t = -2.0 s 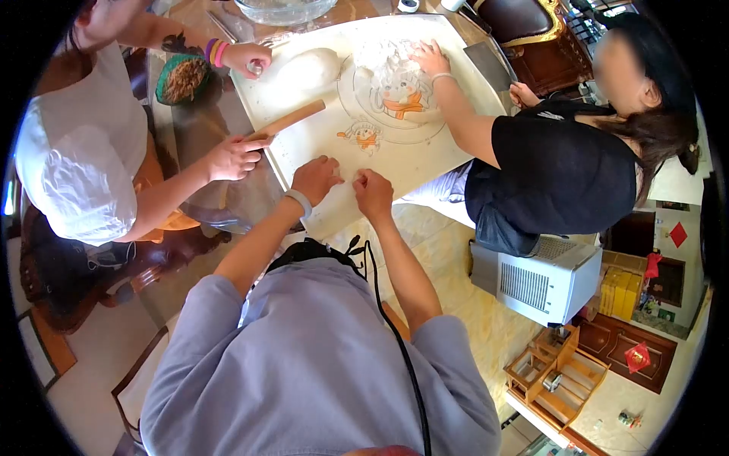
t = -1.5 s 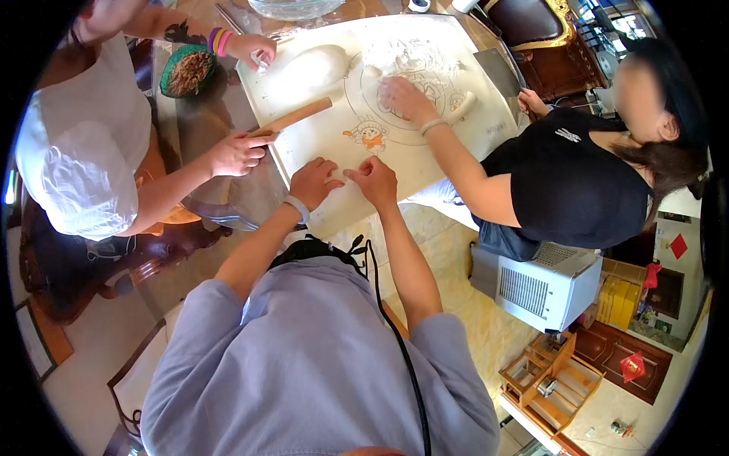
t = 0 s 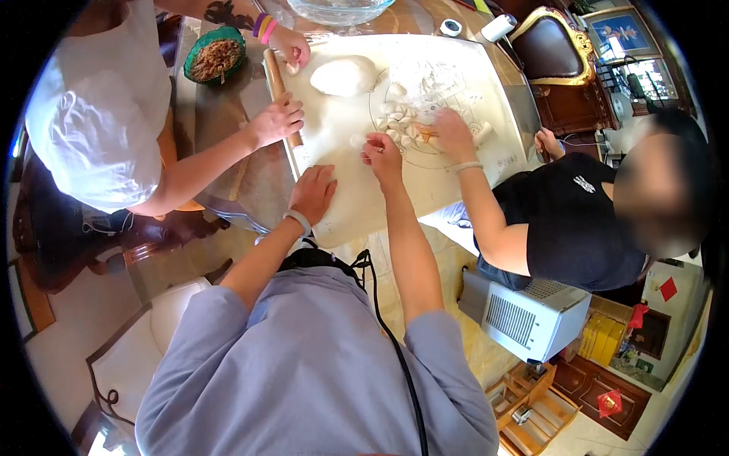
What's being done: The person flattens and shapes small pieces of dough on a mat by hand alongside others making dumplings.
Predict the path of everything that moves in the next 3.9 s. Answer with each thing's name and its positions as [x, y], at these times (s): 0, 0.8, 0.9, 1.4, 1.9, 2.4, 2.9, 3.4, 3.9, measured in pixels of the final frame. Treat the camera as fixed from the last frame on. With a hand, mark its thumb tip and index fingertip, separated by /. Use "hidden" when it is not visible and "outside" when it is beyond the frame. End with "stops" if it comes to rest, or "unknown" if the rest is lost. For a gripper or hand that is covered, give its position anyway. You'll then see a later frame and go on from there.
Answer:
small piece of white dough: [358, 141] [364, 152] [365, 153] [369, 159] [368, 163] [376, 155] [395, 151] [414, 147] [431, 143]
right hand: [364, 147]/[367, 142] [359, 155]/[362, 143] [363, 162]/[368, 150] [374, 148]/[381, 154] [368, 161]/[380, 161] [362, 162]/[380, 158] [355, 171]/[367, 162] [425, 152]/[431, 143] [428, 139]/[434, 134]

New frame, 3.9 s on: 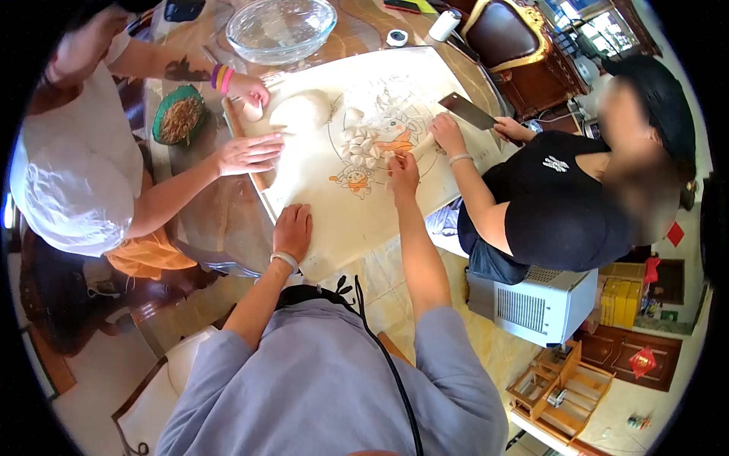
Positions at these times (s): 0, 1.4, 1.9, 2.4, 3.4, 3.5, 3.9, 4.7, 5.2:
small piece of white dough: [394, 161] [382, 123] [383, 124] [382, 128] [331, 214] stops
left hand: [309, 217]/[307, 207] [306, 219]/[304, 208] [306, 220]/[304, 210] [307, 217]/[305, 207] [328, 220]/[329, 207] [328, 219]/[329, 204] [329, 213]/[326, 201] [334, 214]/[327, 204] [333, 222]/[328, 208]
right hand: [390, 158]/[395, 151] [382, 121]/[389, 120] [379, 123]/[389, 126] [380, 125]/[385, 125] [339, 210]/[338, 204] [340, 211]/[339, 204] [342, 218]/[341, 209] [340, 210]/[345, 213] [335, 210]/[349, 210]

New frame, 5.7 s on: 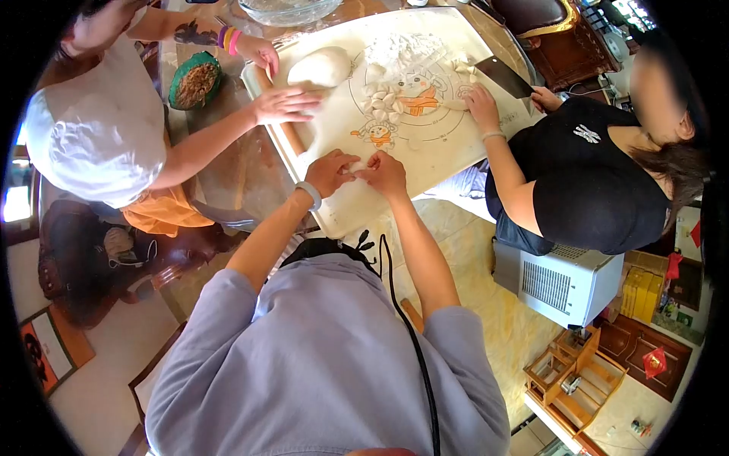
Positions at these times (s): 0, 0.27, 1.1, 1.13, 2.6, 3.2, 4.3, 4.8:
right hand: [356, 174]/[370, 169] [356, 168]/[371, 165] [371, 168]/[369, 162] [371, 169]/[369, 162] [368, 167]/[365, 160] [368, 170]/[363, 162] [361, 164]/[372, 164] [354, 167]/[372, 164]

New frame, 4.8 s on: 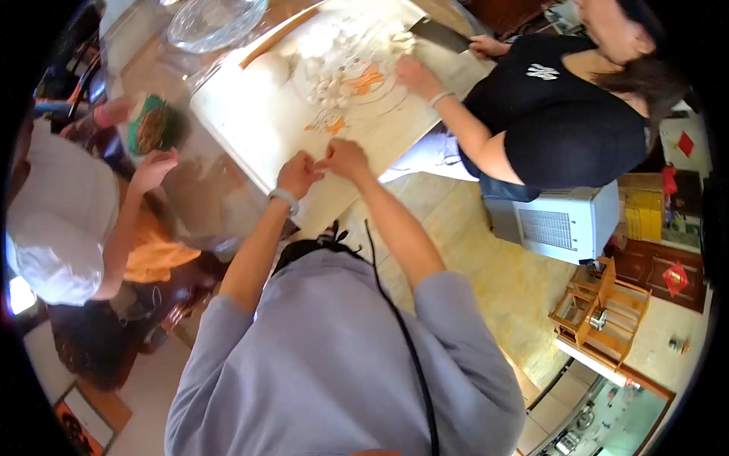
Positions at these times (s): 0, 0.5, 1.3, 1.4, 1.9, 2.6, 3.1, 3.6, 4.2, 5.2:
small piece of white dough: [318, 168] [321, 167] [321, 169] [321, 167] [320, 165] [333, 167] [328, 166] [323, 164] stops
right hand: [315, 166]/[333, 158] [326, 162]/[337, 156] [324, 172]/[335, 156] [320, 172]/[334, 158] [316, 161]/[332, 158] [337, 160]/[335, 158] [343, 163]/[334, 152] [335, 162]/[328, 153] [336, 164]/[332, 153] [329, 168]/[326, 153]

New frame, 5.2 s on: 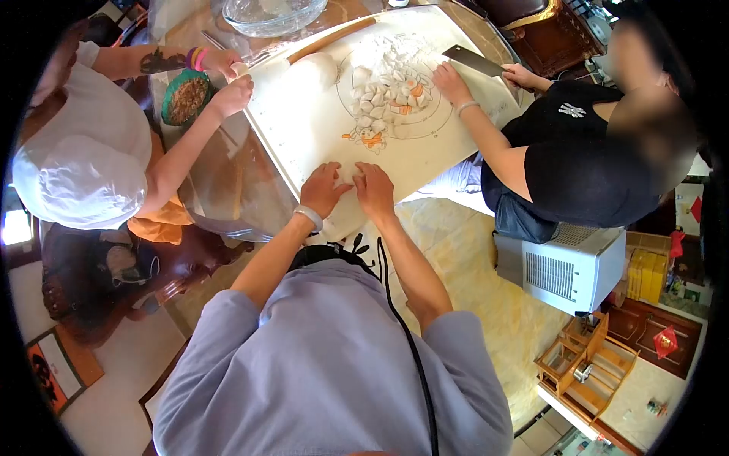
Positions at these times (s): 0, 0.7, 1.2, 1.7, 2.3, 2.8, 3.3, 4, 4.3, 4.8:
small piece of white dough: [350, 174] [372, 167] [363, 162] [388, 78] [375, 78] [348, 173] stops
left hand: [347, 184]/[339, 167] [320, 178]/[312, 164] [318, 180]/[312, 165] stops
right hand: [357, 181]/[357, 165] [362, 166]/[368, 159] [354, 168]/[363, 158] [386, 79]/[389, 75] [376, 72]/[378, 68] [343, 175]/[348, 168] [344, 216]/[352, 182] stops

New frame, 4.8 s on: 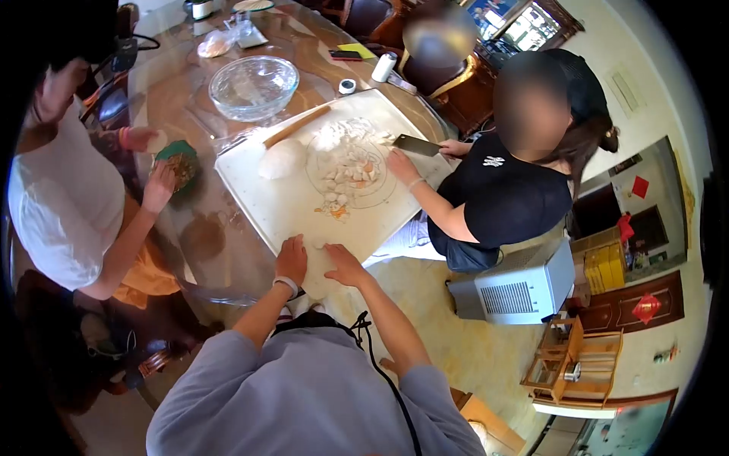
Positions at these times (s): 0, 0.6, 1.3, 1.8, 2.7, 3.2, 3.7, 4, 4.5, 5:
left hand: [301, 249]/[300, 237] [303, 249]/[300, 237] [303, 247]/[301, 236] [305, 248]/[301, 235] [321, 249]/[315, 240] [317, 248]/[312, 242] [318, 250]/[316, 245] [318, 249]/[317, 244] [320, 246]/[315, 239] [308, 251]/[303, 244]
right hand: [325, 276]/[326, 244] [327, 275]/[326, 246] [328, 241]/[330, 234] [317, 241]/[321, 235] [321, 239]/[322, 234] [323, 241]/[321, 233] [324, 241]/[323, 234] [326, 241]/[324, 234] [324, 244]/[328, 239] [318, 244]/[327, 234]

